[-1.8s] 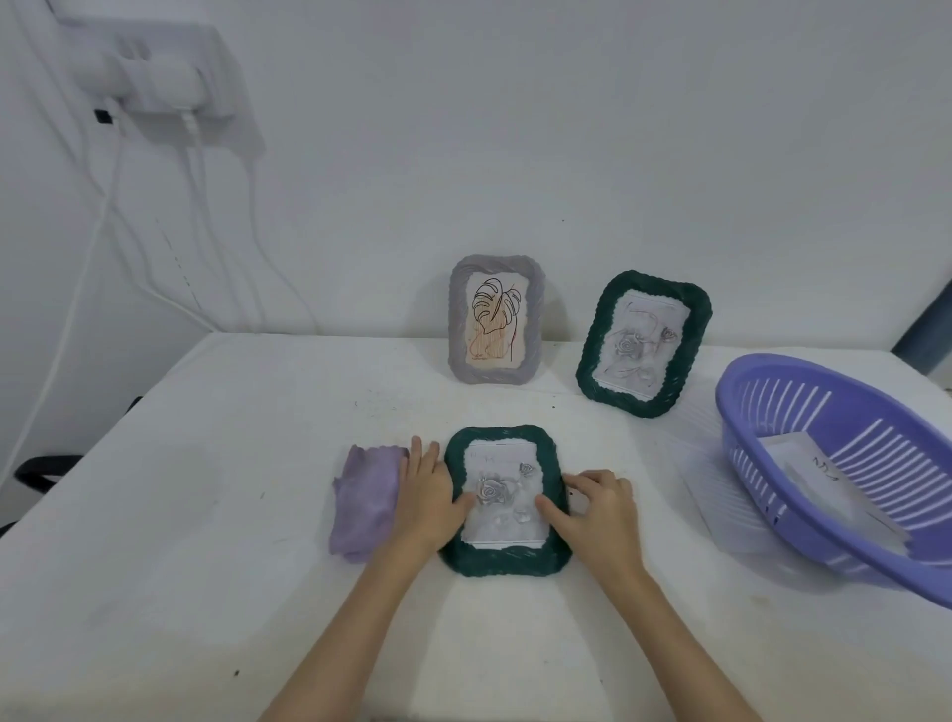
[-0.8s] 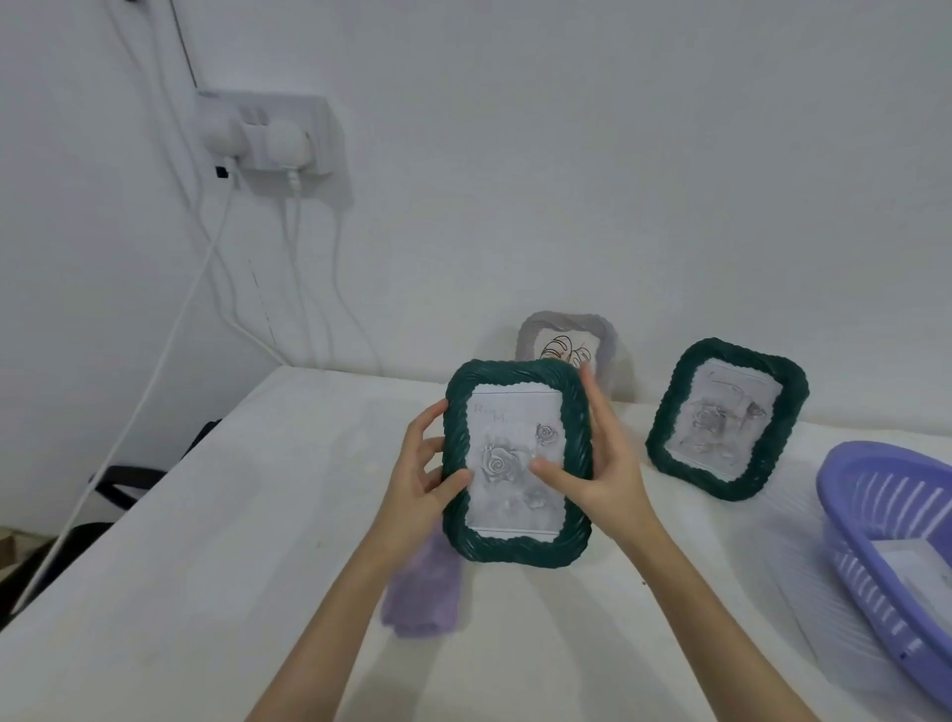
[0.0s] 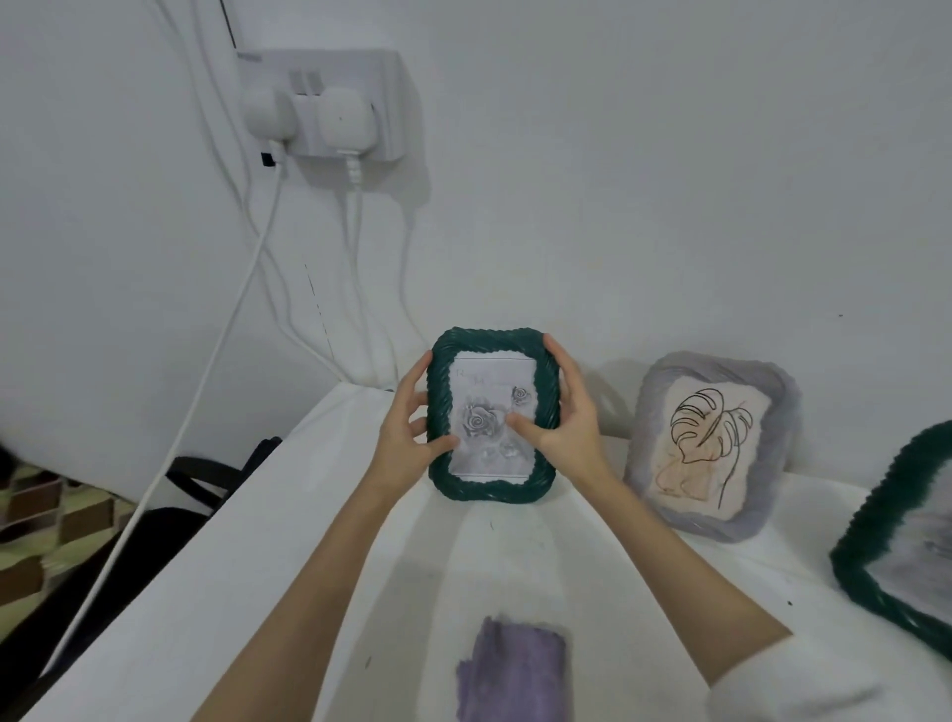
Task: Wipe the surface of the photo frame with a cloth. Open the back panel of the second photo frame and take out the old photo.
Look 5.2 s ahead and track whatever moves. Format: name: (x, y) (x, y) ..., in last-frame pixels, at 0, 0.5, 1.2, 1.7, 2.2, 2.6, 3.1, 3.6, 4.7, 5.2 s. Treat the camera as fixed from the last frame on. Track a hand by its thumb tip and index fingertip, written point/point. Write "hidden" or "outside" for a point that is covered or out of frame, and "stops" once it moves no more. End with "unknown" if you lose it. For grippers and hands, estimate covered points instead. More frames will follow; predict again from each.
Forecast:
green photo frame with rose sketch: (492, 415) (503, 434) stops
gray photo frame: (711, 445) (711, 445) (711, 445) (714, 448) (723, 481) (817, 600) outside outside outside outside
leaf drawing photo: (710, 445) (710, 445) (710, 445) (709, 447) (718, 479) (813, 604) hidden hidden hidden hidden
left hand: (459, 439)/(435, 356) (474, 463)/(443, 385) (497, 518)/(431, 424) (654, 476)/(628, 378) (655, 514)/(631, 425) (766, 642)/(780, 574) outside/(716, 549) outside/(655, 603) outside/(689, 623) outside/(709, 713)
right hand: (510, 418)/(542, 341) (520, 434)/(545, 353) (530, 513)/(574, 399) (727, 462)/(783, 390) (772, 510)/(834, 421) (850, 501)/(851, 472) (902, 677)/(884, 618) (819, 690)/(808, 657) outside/(787, 653) outside

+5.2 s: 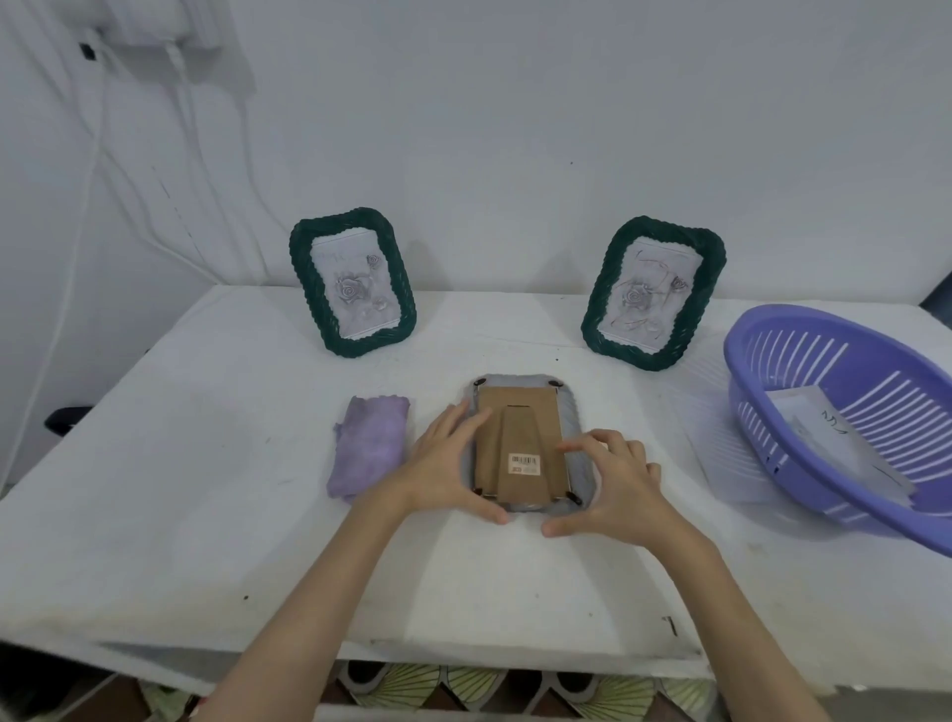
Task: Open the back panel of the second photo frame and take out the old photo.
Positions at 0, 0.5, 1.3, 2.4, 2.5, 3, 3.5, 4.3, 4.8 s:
brown cardboard back panel: (521, 445) (521, 445) (520, 432) (410, 420) (411, 424) stops
leaf drawing photo: hidden hidden hidden (517, 433) (517, 433) (517, 433) (523, 430) (524, 425) (575, 385)
left hand: (506, 518)/(491, 404) (505, 501)/(478, 478) (522, 471)/(503, 440) (405, 461)/(383, 391) (407, 465)/(387, 402) (485, 453)/(465, 404) (491, 461)/(485, 413) (498, 453)/(482, 409) (553, 400)/(547, 346)
right hand: (538, 534)/(550, 447) (542, 511)/(564, 476) (524, 472)/(533, 446) (533, 460)/(551, 418) (533, 460)/(550, 418) (539, 429)/(562, 430) (568, 419)/(571, 425) (556, 421)/(553, 409) (616, 385)/(616, 358)

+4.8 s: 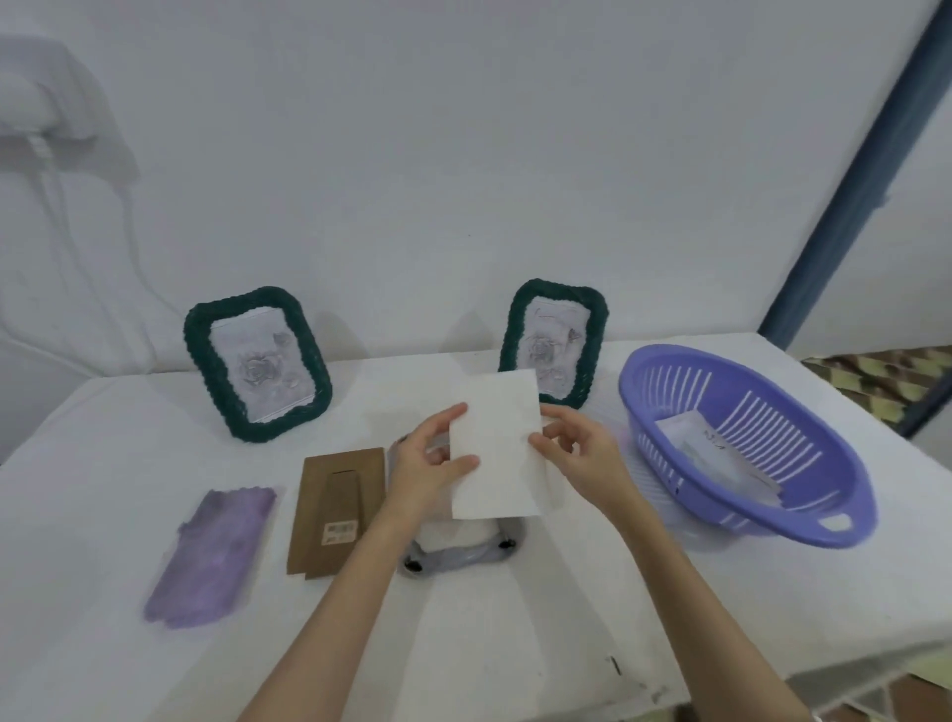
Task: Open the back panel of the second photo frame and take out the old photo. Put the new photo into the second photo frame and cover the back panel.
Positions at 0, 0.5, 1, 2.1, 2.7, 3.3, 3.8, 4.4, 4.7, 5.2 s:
leaf drawing photo: (495, 444) (622, 472) (633, 465) hidden hidden hidden hidden hidden hidden hidden
cat sketch photo: hidden hidden hidden (815, 422) (817, 384) (566, 406) (445, 480) (455, 490) (460, 502) (460, 502)
left hand: (478, 459)/(465, 408) (601, 483)/(581, 438) (618, 457)/(603, 435) (675, 438)/(648, 390) (627, 403)/(597, 357) (476, 456)/(459, 406) (426, 526)/(412, 470) (446, 535)/(420, 468) (419, 494)/(376, 444) (353, 491)/(312, 482)
right hand: (533, 437)/(530, 411) (674, 441)/(674, 406) (665, 448)/(661, 412) (728, 419)/(738, 424) (682, 387)/(672, 377) (517, 438)/(513, 400) (479, 510)/(466, 455) (477, 519)/(469, 473) (475, 519)/(468, 473) (474, 502)/(470, 457)

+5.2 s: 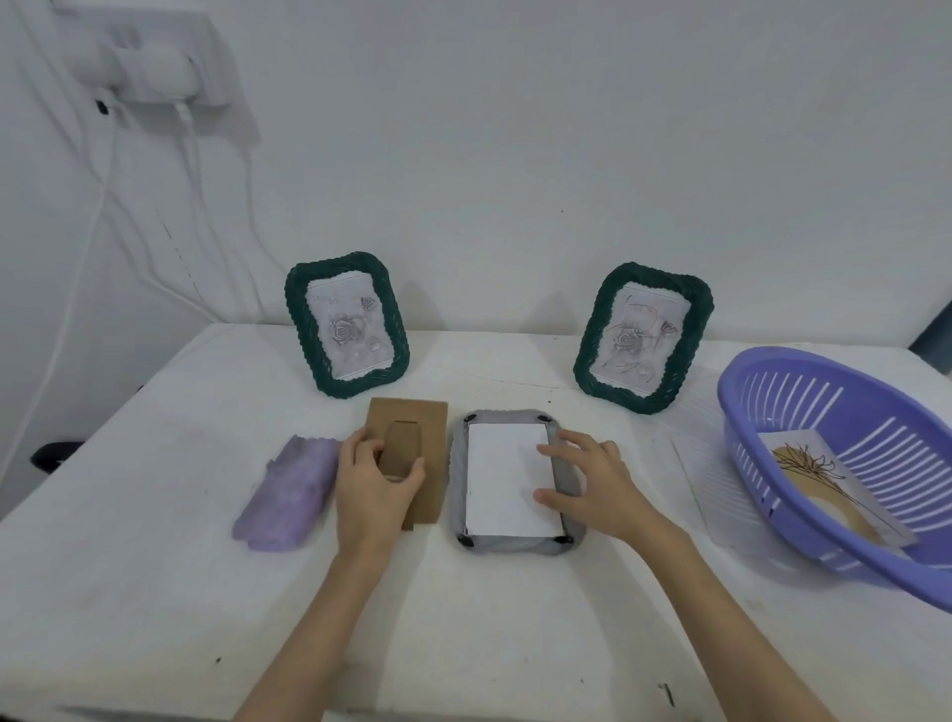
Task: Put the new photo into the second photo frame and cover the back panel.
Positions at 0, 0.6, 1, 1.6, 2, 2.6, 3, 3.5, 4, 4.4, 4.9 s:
brown cardboard back panel: (403, 460) (510, 443) (515, 470) (515, 477) stops
left hand: (417, 458)/(381, 443) (487, 437)/(479, 411) (502, 477)/(485, 432) (504, 483)/(483, 436) (504, 488)/(483, 447) (498, 502)/(483, 452) (499, 506)/(479, 442) (535, 498)/(515, 435) (532, 499)/(513, 436) (483, 426)/(477, 412) (486, 428)/(483, 419)
right hand: (535, 490)/(536, 443) (549, 485)/(543, 437) (553, 517)/(547, 466) (550, 521)/(542, 473) (548, 521)/(541, 476) (550, 524)/(543, 483) (551, 518)/(546, 453) (554, 465)/(553, 431) (542, 435)/(543, 422) (543, 435)/(549, 407) (542, 435)/(538, 419)

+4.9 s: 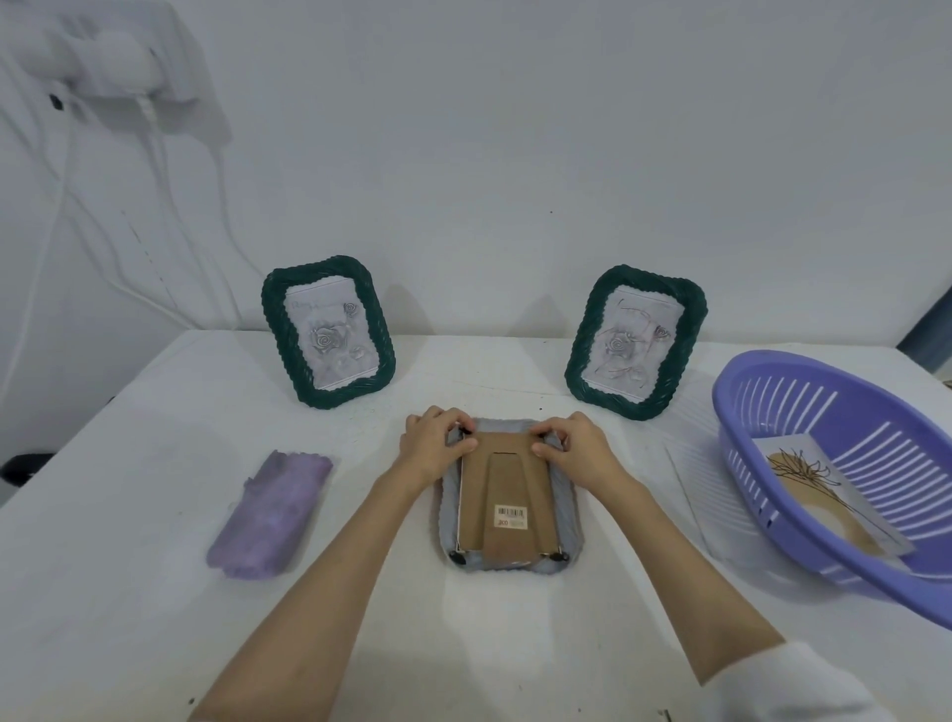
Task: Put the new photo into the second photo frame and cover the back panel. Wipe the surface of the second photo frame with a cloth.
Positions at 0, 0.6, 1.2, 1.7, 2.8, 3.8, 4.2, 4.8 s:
gray photo frame: (507, 494) (507, 494) (507, 494) (507, 494) (506, 494) (495, 463) (496, 489) (496, 496)
cat sketch photo: hidden hidden hidden hidden hidden (489, 460) (495, 484) (487, 490)
left hand: (475, 438)/(472, 428) (525, 509)/(509, 453) (520, 506)/(508, 455) (489, 513)/(492, 492) (487, 530)/(440, 474) (486, 467)/(458, 411) (474, 515)/(446, 434) (307, 487)/(319, 464)
right hand: (533, 444)/(529, 428) (545, 477)/(543, 445) (546, 551)/(550, 534) (517, 536)/(519, 500) (551, 497)/(573, 453) (534, 410)/(516, 391) (525, 515)/(524, 436) (525, 516)/(523, 456)

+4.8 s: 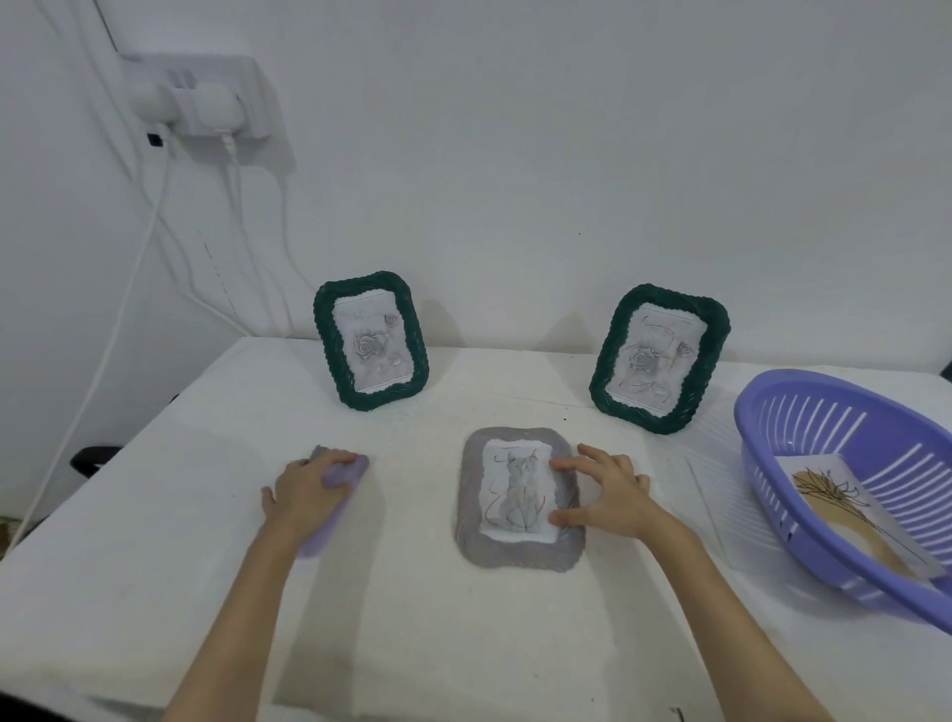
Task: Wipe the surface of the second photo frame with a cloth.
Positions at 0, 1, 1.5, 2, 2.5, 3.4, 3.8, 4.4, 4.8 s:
purple cloth: (327, 499) (533, 516) (537, 502) (486, 467) (546, 517) (503, 459) (527, 517) (547, 518) (499, 464)
left hand: (346, 479)/(357, 459) (485, 473)/(476, 441) (509, 566)/(470, 447) (513, 559)/(472, 443) stops
right hand: (546, 517)/(546, 461) (541, 501)/(532, 461) (537, 508)/(555, 487) (487, 475)/(485, 451) (542, 501)/(527, 477) (511, 460)/(501, 439) (526, 506)/(504, 493) (541, 503)/(527, 490) (505, 463)/(492, 448)

